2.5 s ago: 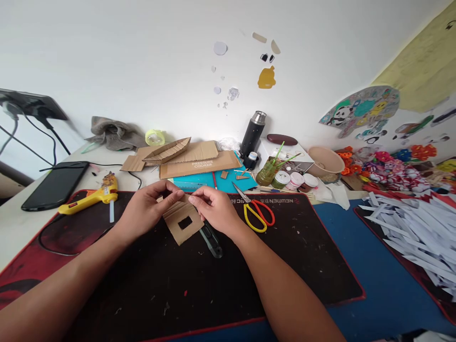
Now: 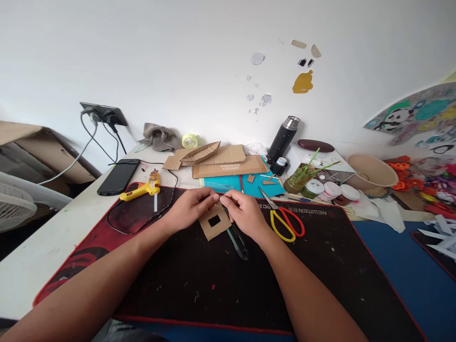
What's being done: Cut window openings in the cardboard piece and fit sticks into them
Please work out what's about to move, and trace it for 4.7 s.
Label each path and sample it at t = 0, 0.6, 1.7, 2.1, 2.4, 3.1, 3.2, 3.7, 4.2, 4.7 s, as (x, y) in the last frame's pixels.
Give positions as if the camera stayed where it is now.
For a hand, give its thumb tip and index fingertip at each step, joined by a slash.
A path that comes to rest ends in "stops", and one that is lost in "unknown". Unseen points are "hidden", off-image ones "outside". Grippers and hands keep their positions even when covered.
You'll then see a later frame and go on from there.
small cardboard cutout: (220, 197) hidden (231, 187) hidden hidden hidden hidden hidden hidden hidden
left hand: (220, 196)/(214, 207) (223, 201)/(215, 206) (210, 183)/(210, 190) (209, 187)/(210, 193) (207, 185)/(209, 191) (210, 187)/(210, 196) (210, 187)/(211, 196) (210, 188)/(211, 197) (209, 186)/(208, 195) (215, 201)/(221, 194)
right hand: (220, 196)/(221, 206) (219, 194)/(222, 206) (235, 186)/(231, 188) (251, 175)/(246, 178) (247, 178)/(241, 180) (235, 187)/(232, 189) (234, 187)/(231, 189) (229, 191)/(226, 194) (233, 186)/(228, 191) (234, 186)/(230, 190)

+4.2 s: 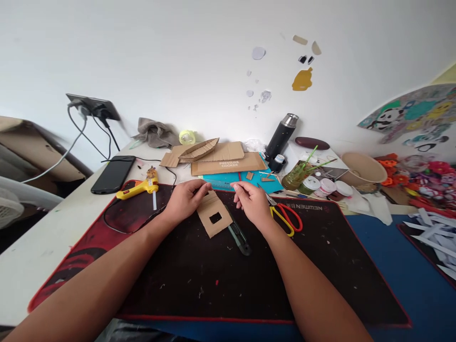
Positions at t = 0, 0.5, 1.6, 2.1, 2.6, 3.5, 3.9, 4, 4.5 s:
cardboard piece with two windows: (212, 213) (212, 213) (212, 213) (212, 213) (212, 213) (200, 220) (203, 222) (207, 221) (207, 221)
left hand: (211, 183)/(209, 193) (217, 199)/(222, 191) (206, 185)/(201, 192) (213, 200)/(203, 200) (210, 194)/(201, 197) (204, 199)/(206, 193) (207, 200)/(209, 193) (207, 199)/(209, 193) (211, 195)/(209, 193)
right hand: (235, 184)/(229, 188) (236, 184)/(231, 187) (231, 189)/(227, 194) (230, 190)/(226, 194) (230, 191)/(225, 193) (214, 215)/(214, 196) (223, 203)/(223, 192) (223, 201)/(223, 191) (226, 195)/(223, 192)

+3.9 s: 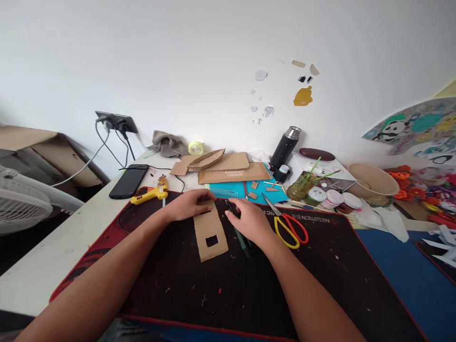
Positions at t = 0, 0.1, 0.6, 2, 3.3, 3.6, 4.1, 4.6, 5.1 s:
cardboard piece with two windows: (209, 229) (212, 229) (213, 228) (212, 228) (211, 227) (211, 213) (221, 199) (220, 196) (225, 186)
left hand: (212, 207)/(215, 201) (213, 207)/(215, 201) (217, 203)/(215, 201) (216, 204)/(216, 201) (216, 205)/(217, 198) (210, 192)/(210, 181) (207, 186)/(204, 180) (208, 182)/(202, 183) (197, 171)/(199, 177)
right hand: (228, 211)/(229, 200) (228, 210)/(228, 200) (232, 203)/(229, 200) (226, 214)/(228, 201) (226, 214)/(228, 200) (228, 203)/(226, 199) (240, 191)/(240, 201) (241, 190)/(238, 200) (246, 186)/(241, 194)

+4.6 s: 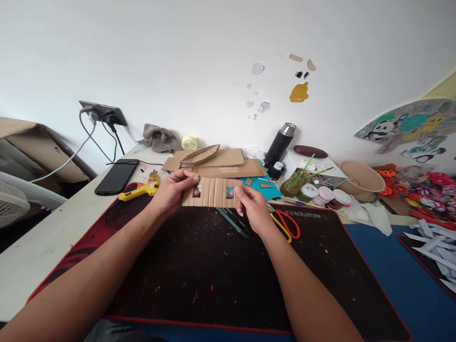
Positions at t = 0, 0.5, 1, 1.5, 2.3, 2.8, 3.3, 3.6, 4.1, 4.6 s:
cardboard piece with two windows: (213, 192) (219, 182) (215, 174) (215, 173) (216, 177) (215, 178) (215, 179) (212, 179) (199, 174) (210, 190)
dark green utility knife: (235, 223) (235, 223) (235, 223) (235, 223) (235, 223) (235, 223) (235, 223) (235, 223) (223, 210) (219, 201)
left hand: (201, 178)/(194, 179) (189, 167)/(192, 173) (197, 178)/(199, 175) (198, 177)/(197, 175) (199, 179)/(199, 176) (198, 176)/(195, 176) (197, 177)/(193, 176) (192, 173)/(187, 171) (183, 168)/(182, 168) (197, 175)/(193, 179)
right hand: (235, 186)/(232, 196) (240, 182)/(235, 190) (240, 183)/(239, 195) (241, 182)/(239, 196) (238, 184)/(238, 195) (237, 184)/(238, 197) (237, 184)/(239, 198) (227, 190)/(228, 204) (219, 215)/(221, 203) (229, 191)/(223, 195)

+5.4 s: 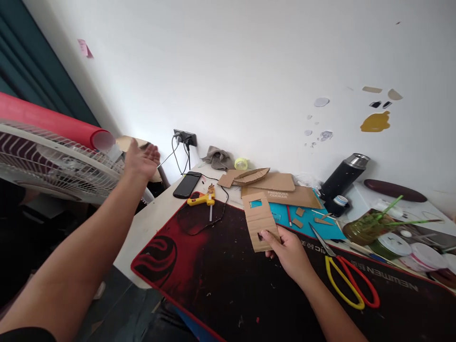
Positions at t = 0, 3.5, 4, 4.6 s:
cardboard piece with two windows: (260, 220) hidden hidden (269, 213)
roll of red paper: (50, 122) outside outside outside
left hand: (132, 138)/(143, 142) (390, 305)/(372, 300) (321, 218)/(321, 215) (268, 207)/(258, 215)

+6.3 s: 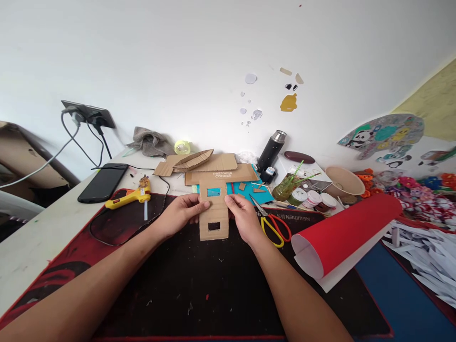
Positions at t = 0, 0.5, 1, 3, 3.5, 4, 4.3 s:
cardboard piece with two windows: (214, 209) (210, 211) (211, 213) hidden (195, 220) (193, 223) (192, 223)
left hand: (213, 201)/(206, 210) (206, 194)/(202, 203) (207, 193)/(204, 203) (263, 217)/(258, 219) (328, 245)/(315, 252) (319, 242)/(316, 250) (320, 240)/(317, 249)

